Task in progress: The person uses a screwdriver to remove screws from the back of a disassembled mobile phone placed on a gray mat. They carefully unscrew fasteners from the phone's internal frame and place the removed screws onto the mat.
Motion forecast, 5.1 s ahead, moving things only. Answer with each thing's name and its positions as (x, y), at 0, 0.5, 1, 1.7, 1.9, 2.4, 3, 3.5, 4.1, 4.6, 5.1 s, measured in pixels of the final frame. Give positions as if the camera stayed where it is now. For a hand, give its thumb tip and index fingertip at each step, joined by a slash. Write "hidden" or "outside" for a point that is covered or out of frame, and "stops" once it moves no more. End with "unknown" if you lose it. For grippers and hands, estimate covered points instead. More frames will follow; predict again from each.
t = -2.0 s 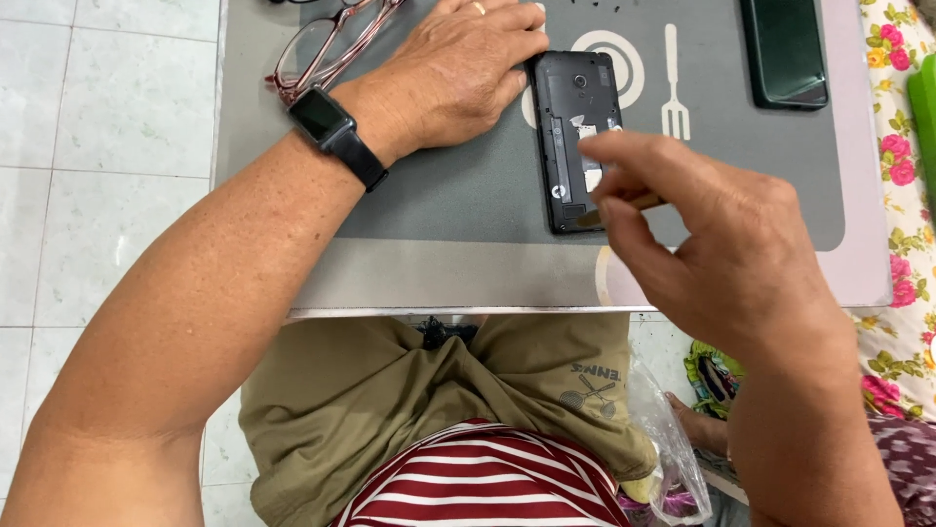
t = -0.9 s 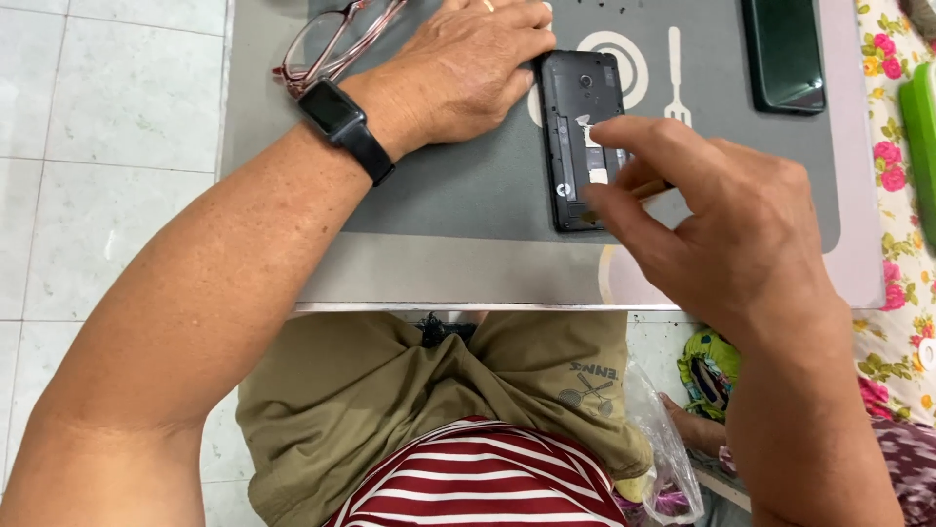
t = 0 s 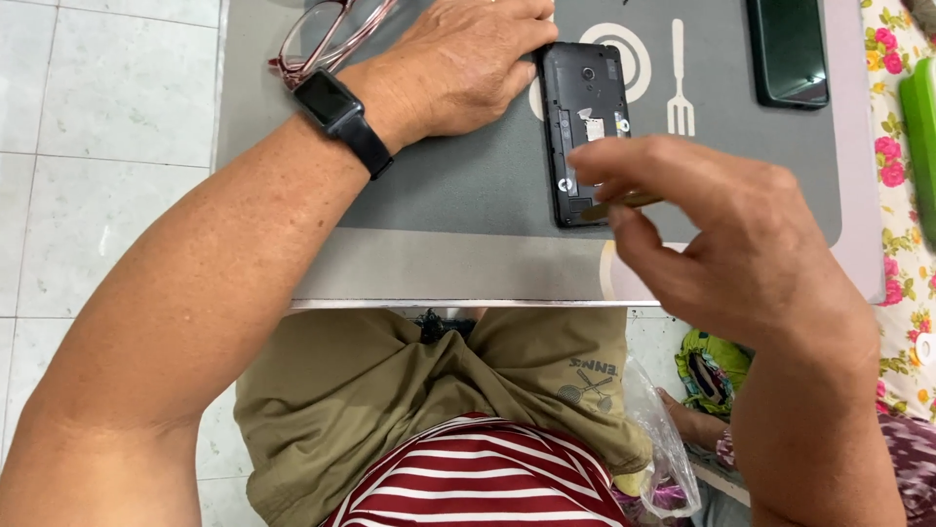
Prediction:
small brass screwdriver: (626, 202) (641, 191) (645, 199) (638, 199) (635, 194) (638, 197) (644, 192) (632, 204) (636, 201) (655, 193) (648, 201)
right hand: (633, 200)/(584, 168) (622, 161)/(604, 141) (609, 163)/(609, 153) (617, 173)/(598, 157) (626, 182)/(592, 142) (626, 184)/(586, 151) (617, 183)/(607, 133) (631, 203)/(589, 158) (616, 191)/(594, 144) (607, 181)/(620, 167) (629, 171)/(609, 173)

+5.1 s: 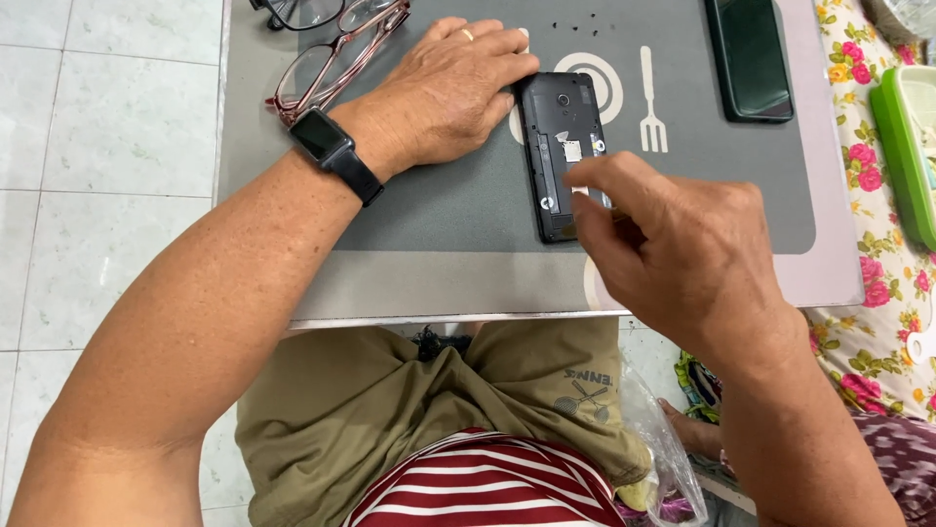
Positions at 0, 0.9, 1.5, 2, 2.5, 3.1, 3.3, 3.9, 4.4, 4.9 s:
small brass screwdriver: (617, 217) (598, 223) (617, 217) (609, 219) (615, 216) (614, 210) (607, 214) (611, 215) (621, 211) (608, 218)
right hand: (599, 190)/(580, 192) (605, 228)/(549, 192) (580, 194)/(583, 172) (590, 215)/(567, 167) (584, 201)/(575, 167) (600, 193)/(580, 152) (569, 214)/(555, 160) (611, 215)/(573, 163) (605, 193)/(595, 158) (619, 226)/(573, 164)

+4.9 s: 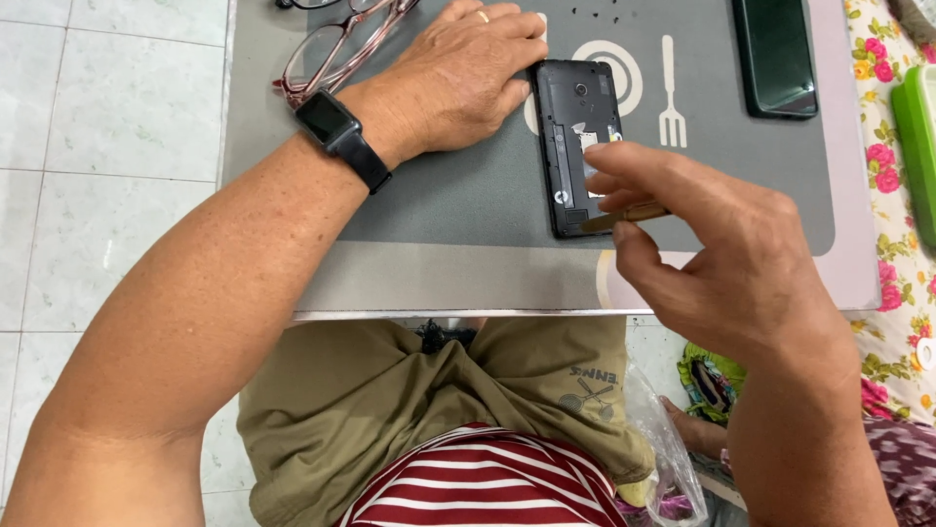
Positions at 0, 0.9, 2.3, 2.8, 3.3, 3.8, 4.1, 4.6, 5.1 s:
left hand: (521, 84)/(525, 79) (518, 84)/(531, 76) (512, 67)/(517, 82) stops
right hand: (640, 222)/(595, 156) (630, 214)/(597, 155) (622, 199)/(626, 168) (633, 221)/(599, 163) (609, 210)/(605, 156) (607, 204)/(597, 159) (618, 220)/(579, 172) (617, 200)/(583, 166) (619, 211)/(598, 162)

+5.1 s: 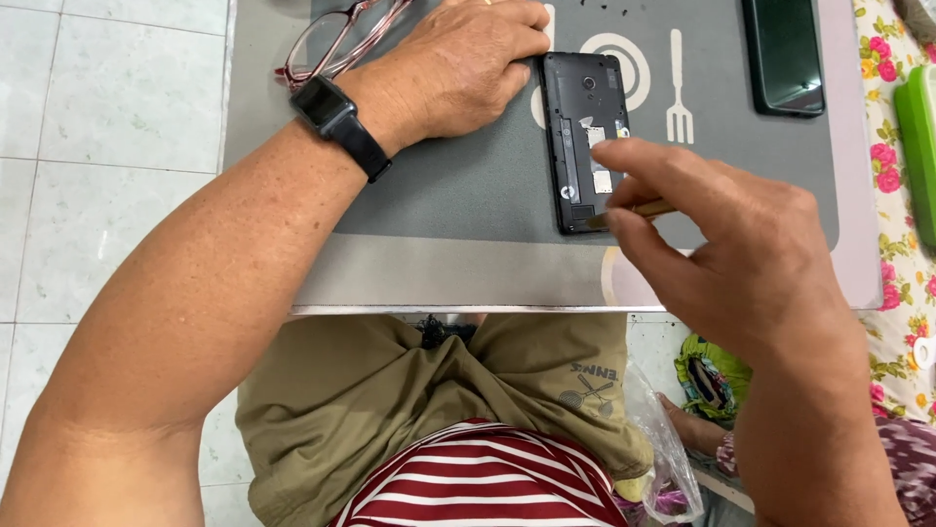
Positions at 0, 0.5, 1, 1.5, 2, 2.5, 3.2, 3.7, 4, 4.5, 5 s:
small brass screwdriver: (641, 211) (647, 207) (646, 207) (644, 207) (641, 206) (751, 29) outside outside outside outside outside
left hand: (521, 64)/(516, 73) (523, 67)/(523, 72) (523, 68)/(521, 74) (518, 67)/(516, 74) (519, 65)/(516, 74) (519, 46)/(526, 42) (565, 4)/outside outside/(558, 9) outside outside/(549, 16) outside
right hand: (627, 206)/(608, 155) (596, 208)/(610, 149) (641, 193)/(618, 142) (646, 211)/(618, 134) (644, 212)/(609, 141) (740, 24)/(743, 10) outside outside outside outside outside

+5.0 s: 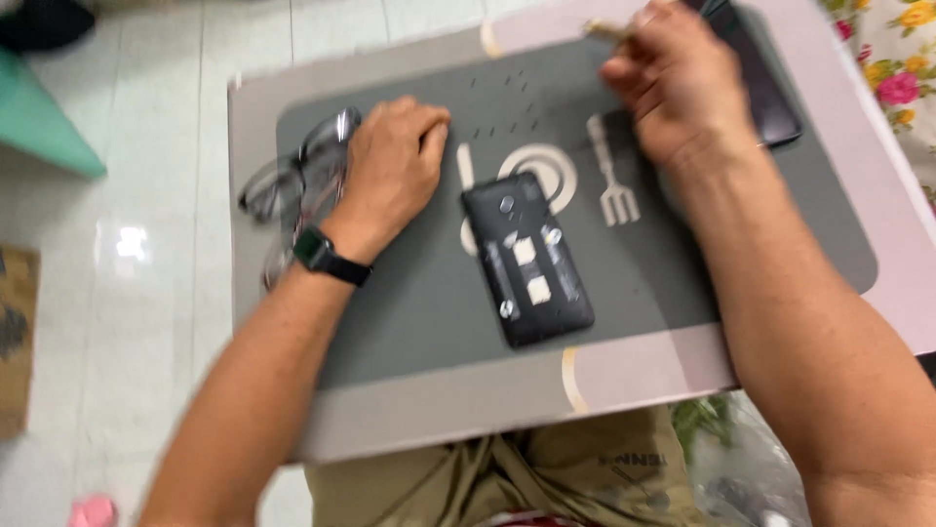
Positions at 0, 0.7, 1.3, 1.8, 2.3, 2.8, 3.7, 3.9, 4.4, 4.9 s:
small brass screwdriver: (614, 32) (659, 29) (523, 185) (509, 198) (506, 201) (495, 216) (482, 216) stops
left hand: (437, 127)/(448, 130) (443, 165)/(438, 173) (439, 179)/(429, 186) (437, 173)/(426, 188) (442, 195)/(444, 196) (464, 210)/(455, 203) (465, 218)/(458, 198) (464, 215)/(455, 202) stops
right hand: (632, 21)/(645, 11) outside/(711, 59) (503, 166)/(481, 126) (497, 174)/(461, 151) (494, 178)/(463, 160) (494, 201)/(446, 183) (492, 209)/(425, 179) (471, 202)/(426, 177) (502, 217)/(424, 191) (462, 208)/(426, 178)

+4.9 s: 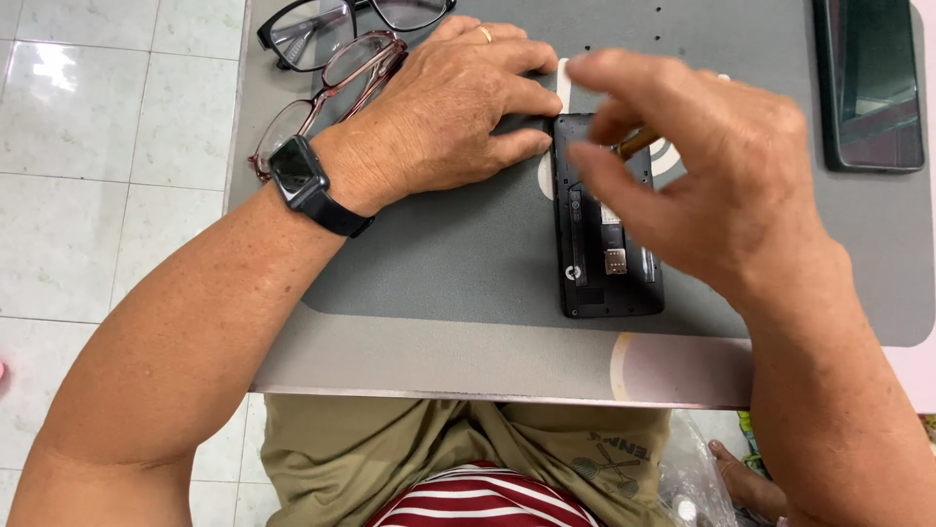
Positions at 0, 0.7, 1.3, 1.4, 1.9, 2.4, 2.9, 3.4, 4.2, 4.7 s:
left hand: (548, 138)/(545, 127) (552, 121)/(555, 118) (551, 120)/(559, 119) (549, 121)/(559, 119) stops
right hand: (587, 132)/(575, 74) (581, 120)/(579, 83) (632, 141)/(543, 107) (607, 124)/(551, 112) (620, 142)/(567, 98) (603, 148)/(588, 82) (606, 147)/(578, 72) (633, 142)/(572, 82) (583, 136)/(584, 95) (623, 147)/(562, 101)

